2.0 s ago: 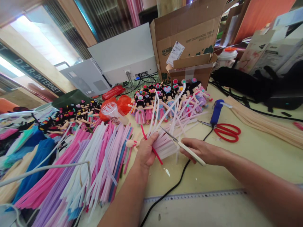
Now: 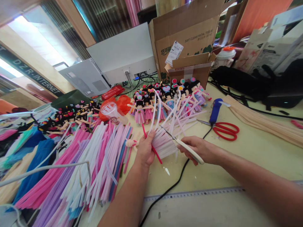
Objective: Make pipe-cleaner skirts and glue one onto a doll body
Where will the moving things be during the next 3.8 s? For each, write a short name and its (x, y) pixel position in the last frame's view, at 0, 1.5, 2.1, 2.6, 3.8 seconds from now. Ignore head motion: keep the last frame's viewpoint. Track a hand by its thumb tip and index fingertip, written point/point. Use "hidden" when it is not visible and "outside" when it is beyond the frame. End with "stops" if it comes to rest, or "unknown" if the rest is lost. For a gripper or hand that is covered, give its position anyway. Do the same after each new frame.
left hand: (156, 129)/(157, 131) (149, 127)/(155, 129) (154, 132)/(158, 130) (154, 130)/(154, 127) (161, 134)/(158, 131)
right hand: (175, 148)/(183, 153) (178, 150)/(183, 152) (187, 157)/(184, 156) (184, 154)/(184, 155) (176, 154)/(181, 156)

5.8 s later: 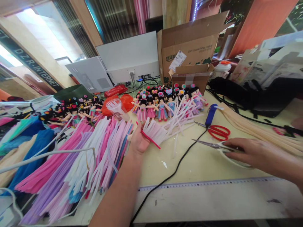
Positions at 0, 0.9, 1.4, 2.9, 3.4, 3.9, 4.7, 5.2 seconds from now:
white-handled scissors: (222, 148) (241, 147) stops
white and pink pipe-cleaner skirt: (154, 132) (190, 119) (194, 147) (198, 180) (196, 178) (193, 177) (193, 171) (196, 167)
bunch of pale pipe-cleaner offcuts: (180, 117) (180, 117) hidden (169, 102) (116, 134) (112, 137) hidden hidden
left hand: (140, 122)/(149, 120) (165, 117)/(164, 118) unknown
right hand: (223, 151)/(222, 148) (202, 124)/(198, 121) (211, 145)/(205, 142) (212, 172)/(205, 170) unknown

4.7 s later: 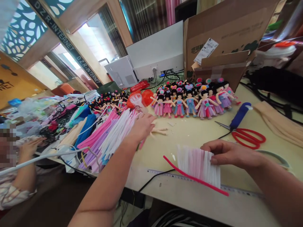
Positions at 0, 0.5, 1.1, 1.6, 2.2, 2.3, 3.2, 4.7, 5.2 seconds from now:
white and pink pipe-cleaner skirt: (198, 166) (201, 162) (199, 162) (199, 160) (195, 126) (194, 126) (197, 127) (205, 127) (204, 129)
bald pipe-cleaner doll body: (157, 131) (157, 131) (155, 129) (171, 106) (173, 104) stops
left hand: (153, 125)/(157, 119) (161, 120)/(164, 121) (154, 128)/(152, 132) (167, 104)/(168, 106) (186, 120)/(185, 128) (192, 124)/(187, 128) (186, 122)/(181, 123) (186, 128)/(187, 129) (192, 132)/(194, 131)
right hand: (210, 164)/(208, 164) (214, 160)/(212, 161) (210, 159)/(209, 160) (211, 158)/(210, 158) (206, 132)/(204, 129) (204, 135)/(201, 129) (191, 141)/(192, 143) (194, 138)/(189, 139) (193, 139)/(196, 140)

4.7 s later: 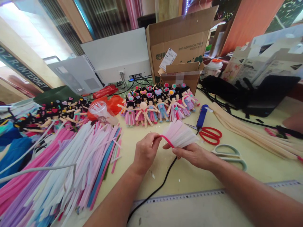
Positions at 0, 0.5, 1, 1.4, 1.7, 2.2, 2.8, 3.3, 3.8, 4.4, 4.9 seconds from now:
white and pink pipe-cleaner skirt: (178, 135) (178, 137) (174, 137) (176, 134) (176, 132) (168, 131) (173, 133) (174, 134) (174, 140) (173, 135) (172, 134)
left hand: (161, 139)/(162, 139) (168, 142)/(169, 141) (169, 141)/(167, 139) (167, 139)/(171, 141) (174, 145)/(170, 134) (169, 138)/(169, 139) (172, 141)/(174, 145) (172, 139)/(174, 141) (180, 152)/(177, 145) (177, 147)/(176, 142) (170, 139)/(169, 144)
right hand: (171, 150)/(166, 151) (169, 151)/(173, 151) (169, 150)/(170, 152) (170, 146)/(168, 148) (170, 145)/(172, 150) (173, 139)/(175, 140) (176, 141)/(178, 145) (174, 144)/(174, 147) (175, 145)/(173, 145) (175, 143)/(174, 145) (174, 143)/(173, 145)

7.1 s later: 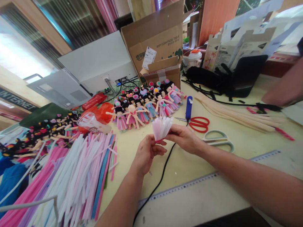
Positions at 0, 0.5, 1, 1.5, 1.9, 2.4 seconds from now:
white and pink pipe-cleaner skirt: (161, 129) (167, 135) (164, 130) (165, 132) stops
left hand: (157, 136)/(162, 140) (159, 140)/(158, 142) (162, 139)/(156, 138) (161, 139)/(157, 140) (162, 139)/(160, 141) (161, 139)/(161, 141)
right hand: (164, 137)/(160, 138) (165, 139)/(162, 134) (159, 143)/(158, 140) (159, 146)/(158, 144) (161, 144)/(159, 142) (164, 136)/(164, 130)

